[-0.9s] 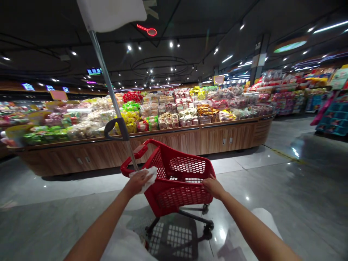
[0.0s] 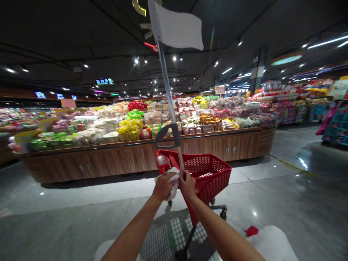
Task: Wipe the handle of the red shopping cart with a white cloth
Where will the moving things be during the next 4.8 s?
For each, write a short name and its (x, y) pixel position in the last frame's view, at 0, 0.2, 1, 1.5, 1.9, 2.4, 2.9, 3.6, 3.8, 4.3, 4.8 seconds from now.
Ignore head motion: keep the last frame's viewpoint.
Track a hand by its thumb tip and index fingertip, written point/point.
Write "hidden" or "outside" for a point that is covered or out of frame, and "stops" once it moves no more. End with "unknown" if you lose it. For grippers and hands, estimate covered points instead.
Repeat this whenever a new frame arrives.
red shopping cart with flag: (198, 178) (199, 177) (198, 178) (193, 177) (193, 176) (193, 177) (191, 177) (189, 180) (190, 177) (197, 176) (192, 177)
white cloth: (172, 181) (174, 173) (180, 170) (177, 169) (180, 169) (183, 171) (174, 174) (160, 177) (169, 177) (185, 178) (187, 184)
left hand: (169, 180)/(175, 173) (175, 175)/(180, 168) (191, 171)/(190, 169) (185, 168)/(186, 165) (185, 164)/(185, 162) (188, 165)/(186, 165) unknown
right hand: (178, 174)/(179, 175) (193, 175)/(197, 180) (213, 175)/(217, 176) (191, 180)/(196, 178) (194, 179)/(196, 175) (196, 176)/(197, 176) (197, 178)/(197, 177) (211, 170)/(209, 173) (209, 167)/(205, 167) (200, 170)/(200, 177) (214, 174)/(214, 180)

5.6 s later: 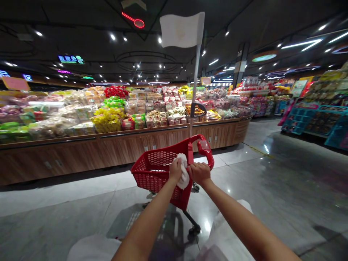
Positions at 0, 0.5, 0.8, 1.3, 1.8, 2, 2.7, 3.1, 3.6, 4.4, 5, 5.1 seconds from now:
red shopping cart with flag: (169, 173) (165, 174) (164, 175) (162, 176) (169, 171) (174, 170) (180, 169) (179, 169) (175, 167) (164, 170) stops
white cloth: (183, 172) (182, 179) (160, 185) (162, 186) (149, 195) (158, 198) (145, 188) (156, 193) (161, 191) (156, 200) (174, 194) (166, 200)
left hand: (177, 160)/(180, 161) (186, 176)/(186, 170) (164, 180)/(162, 180) (168, 179)/(167, 177) (158, 187)/(156, 181) (163, 192)/(164, 181) (152, 192)/(155, 186) (161, 194)/(162, 188) (168, 193)/(168, 187) (161, 205)/(162, 193) (177, 197)/(175, 189) (168, 201)/(168, 193)
right hand: (189, 166)/(191, 170) (189, 167)/(192, 171) (190, 167)/(193, 171) (190, 162)/(193, 166) (178, 174)/(177, 170) (173, 186)/(169, 178) (174, 192)/(172, 189) (177, 197)/(177, 198) (180, 179)/(182, 179) (174, 192)/(171, 188) (180, 193)/(177, 191) (179, 192)/(177, 191)

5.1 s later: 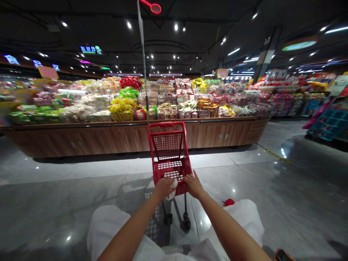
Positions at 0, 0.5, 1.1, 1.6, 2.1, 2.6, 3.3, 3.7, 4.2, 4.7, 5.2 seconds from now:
white cloth: (172, 188) (175, 186) (168, 187) (163, 188) (154, 185) (166, 188) (163, 182) (173, 169) (172, 185) (169, 190) (182, 189)
left hand: (173, 189)/(174, 182) (174, 186)/(176, 182) (174, 186)/(177, 182) (180, 186)/(181, 179) (166, 186)/(169, 184) (180, 186)/(181, 182) (161, 183)/(162, 182) (166, 172)/(166, 167) (171, 181)/(173, 175) (172, 188)/(173, 184) (184, 191)/(190, 183)
right hand: (185, 182)/(183, 182) (183, 183)/(181, 181) (184, 187)/(182, 181) (184, 188)/(181, 182) (183, 187)/(181, 181) (188, 188)/(184, 182) (186, 187)/(184, 183) (186, 187)/(184, 182) (186, 187)/(184, 182) (190, 186)/(186, 180) (200, 181)/(194, 178)

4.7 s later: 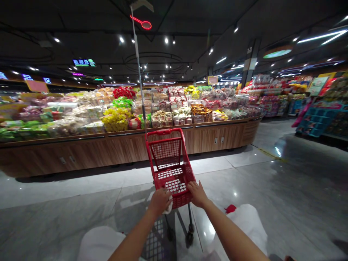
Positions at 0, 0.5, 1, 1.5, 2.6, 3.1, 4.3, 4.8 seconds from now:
red shopping cart with flag: (170, 168) (173, 168) (175, 169) (171, 176) (165, 179) (165, 178) (165, 178) (166, 170)
white cloth: (168, 204) (182, 200) (168, 186) (163, 185) (159, 187) (140, 181) (130, 177) (144, 173)
left hand: (171, 200)/(172, 196) (184, 203)/(190, 193) (170, 185)/(172, 179) (165, 183)/(168, 182) (163, 183)/(163, 183) (144, 180)/(149, 179) (123, 180)/(132, 177) (139, 164)/(139, 161)
right hand: (190, 197)/(186, 190) (200, 190)/(194, 187) (189, 192)/(191, 199) (189, 194)/(191, 195) (190, 183)/(192, 189) (193, 183)/(194, 189) (196, 176)/(196, 179) (167, 180)/(162, 169)

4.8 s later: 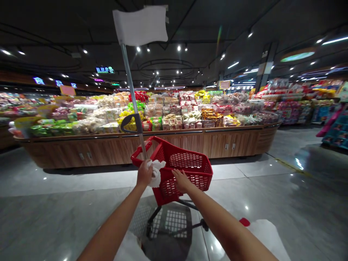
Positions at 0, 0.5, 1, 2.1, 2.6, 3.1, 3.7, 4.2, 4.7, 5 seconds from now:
red shopping cart with flag: (177, 171) (176, 170) (186, 175) (206, 173) (193, 170) (189, 169) stops
white cloth: (156, 173) (139, 166) (146, 169) (174, 155) (181, 165) (182, 164) (174, 163) (167, 162) (168, 162) (180, 168)
left hand: (151, 163)/(151, 160) (136, 159)/(135, 155) (151, 161)/(149, 156) (172, 159)/(178, 155) (181, 167)/(189, 162) (183, 162)/(186, 159) (179, 160)/(179, 157) (171, 159)/(174, 158) (171, 156)/(172, 158) (180, 163)/(183, 163)
right hand: (176, 182)/(172, 170) (184, 184)/(179, 169) (195, 189)/(191, 173) (198, 166)/(197, 169) (202, 164)/(203, 157) (192, 166)/(194, 169) stops

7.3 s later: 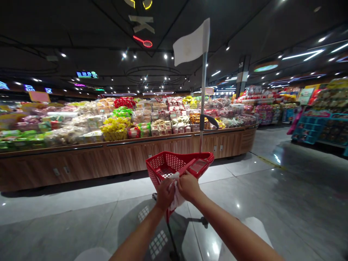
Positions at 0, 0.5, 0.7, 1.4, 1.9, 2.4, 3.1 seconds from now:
red shopping cart with flag: (177, 175) (175, 184) (174, 183) (168, 188) (167, 187) (165, 187) (164, 188)
white cloth: (176, 191) (166, 184) (166, 167) (173, 192) (165, 193) (187, 186) (173, 189)
left hand: (174, 183)/(177, 182) (164, 172)/(165, 172) (168, 167)/(170, 166) (178, 190)/(177, 186) (167, 192)/(170, 186) (188, 188)/(190, 180) (174, 190)/(176, 185)
right hand: (178, 178)/(180, 183) (193, 182)/(196, 191) (199, 178)/(202, 187) (196, 177)/(201, 183) (196, 174)/(201, 180) (195, 175)/(199, 180) (180, 182)/(180, 183)

